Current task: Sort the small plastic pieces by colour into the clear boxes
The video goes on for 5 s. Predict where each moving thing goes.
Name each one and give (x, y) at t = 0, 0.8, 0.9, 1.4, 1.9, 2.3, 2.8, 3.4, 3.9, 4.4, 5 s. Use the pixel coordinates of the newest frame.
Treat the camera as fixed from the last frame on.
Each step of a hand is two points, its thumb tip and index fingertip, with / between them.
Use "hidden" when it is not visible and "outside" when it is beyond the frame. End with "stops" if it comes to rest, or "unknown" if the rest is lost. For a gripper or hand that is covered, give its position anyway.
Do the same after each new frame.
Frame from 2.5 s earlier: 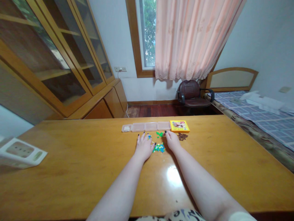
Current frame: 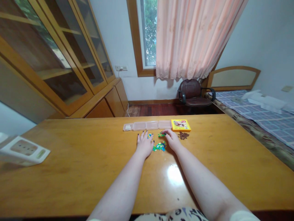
left hand: (153, 141)/(153, 135) (154, 142)/(155, 136) (154, 142)/(157, 138) (159, 147)/(163, 143) (153, 143)/(156, 139) (154, 145)/(158, 142) (153, 145)/(156, 140) (157, 146)/(160, 142) (157, 146)/(160, 143) (159, 148)/(163, 144) (154, 144)/(156, 141)
right hand: (166, 135)/(162, 134) (170, 130)/(167, 134) (170, 130)/(168, 136) (167, 141)/(171, 146) (166, 139)/(162, 138) (164, 145)/(159, 144) (164, 142)/(160, 141) (164, 141)/(160, 139) (162, 142)/(161, 142) (166, 137)/(166, 141) (164, 138)/(165, 143)

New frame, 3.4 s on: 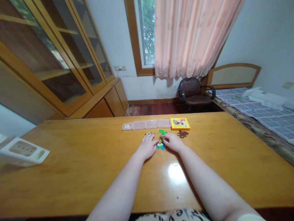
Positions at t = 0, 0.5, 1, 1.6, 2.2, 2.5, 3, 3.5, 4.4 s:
right hand: (163, 140)/(160, 138) (162, 140)/(161, 141) (165, 135)/(165, 140) (163, 136)/(165, 142) (162, 139)/(162, 144) (163, 137)/(165, 142) (163, 138)/(165, 145) (162, 141)/(166, 147) (163, 138)/(167, 144)

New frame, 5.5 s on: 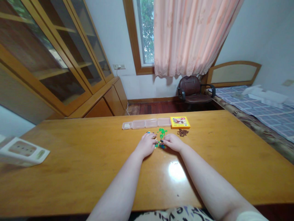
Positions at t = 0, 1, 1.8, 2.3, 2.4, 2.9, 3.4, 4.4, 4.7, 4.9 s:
right hand: (161, 141)/(164, 147) (160, 144)/(166, 149) (164, 137)/(164, 143) (162, 138)/(163, 144) (162, 139)/(164, 144) (165, 135)/(167, 142) (164, 144)/(168, 149) (164, 139)/(167, 144) (164, 138)/(166, 143) (163, 143)/(165, 147)

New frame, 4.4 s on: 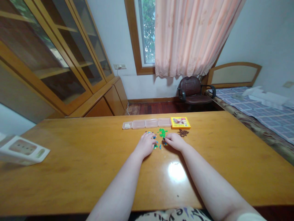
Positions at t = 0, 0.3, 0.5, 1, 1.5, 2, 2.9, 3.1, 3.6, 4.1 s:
right hand: (164, 139)/(168, 144) (164, 138)/(166, 144) (163, 143)/(165, 148) (162, 141)/(162, 144) (162, 147)/(159, 149) (161, 147)/(161, 151) (162, 146)/(158, 147) (162, 145)/(161, 148) (161, 144)/(164, 149) (161, 148)/(166, 152)

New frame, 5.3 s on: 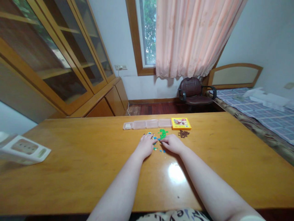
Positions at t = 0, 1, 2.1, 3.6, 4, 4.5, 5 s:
left hand: (153, 144)/(158, 141) (150, 145)/(153, 144) (152, 149)/(155, 148) (154, 149)/(156, 146) (154, 154)/(155, 148) (154, 151)/(155, 144) (155, 158)/(154, 150)
right hand: (163, 142)/(160, 142) (162, 144)/(159, 143) (162, 147)/(159, 148) (163, 145)/(165, 150) (163, 145)/(159, 144) stops

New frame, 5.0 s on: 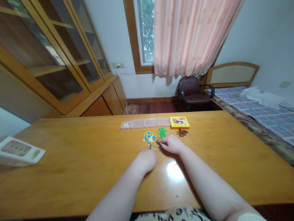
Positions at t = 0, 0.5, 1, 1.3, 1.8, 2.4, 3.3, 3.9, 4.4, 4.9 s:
left hand: (154, 157)/(152, 149) (157, 162)/(155, 151) (154, 158)/(151, 148) (155, 158)/(153, 146) (157, 150)/(159, 144) (155, 145)/(156, 137) (161, 148)/(159, 138) (165, 152)/(165, 142) (150, 135)/(153, 132) (149, 134)/(152, 132)
right hand: (162, 145)/(157, 144) (161, 149)/(156, 148) (160, 146)/(161, 149) (160, 144)/(164, 148) (163, 140)/(160, 137) (160, 144)/(158, 141) (169, 131)/(167, 134) (168, 132)/(167, 138) (156, 143)/(154, 135) (165, 133)/(166, 136)

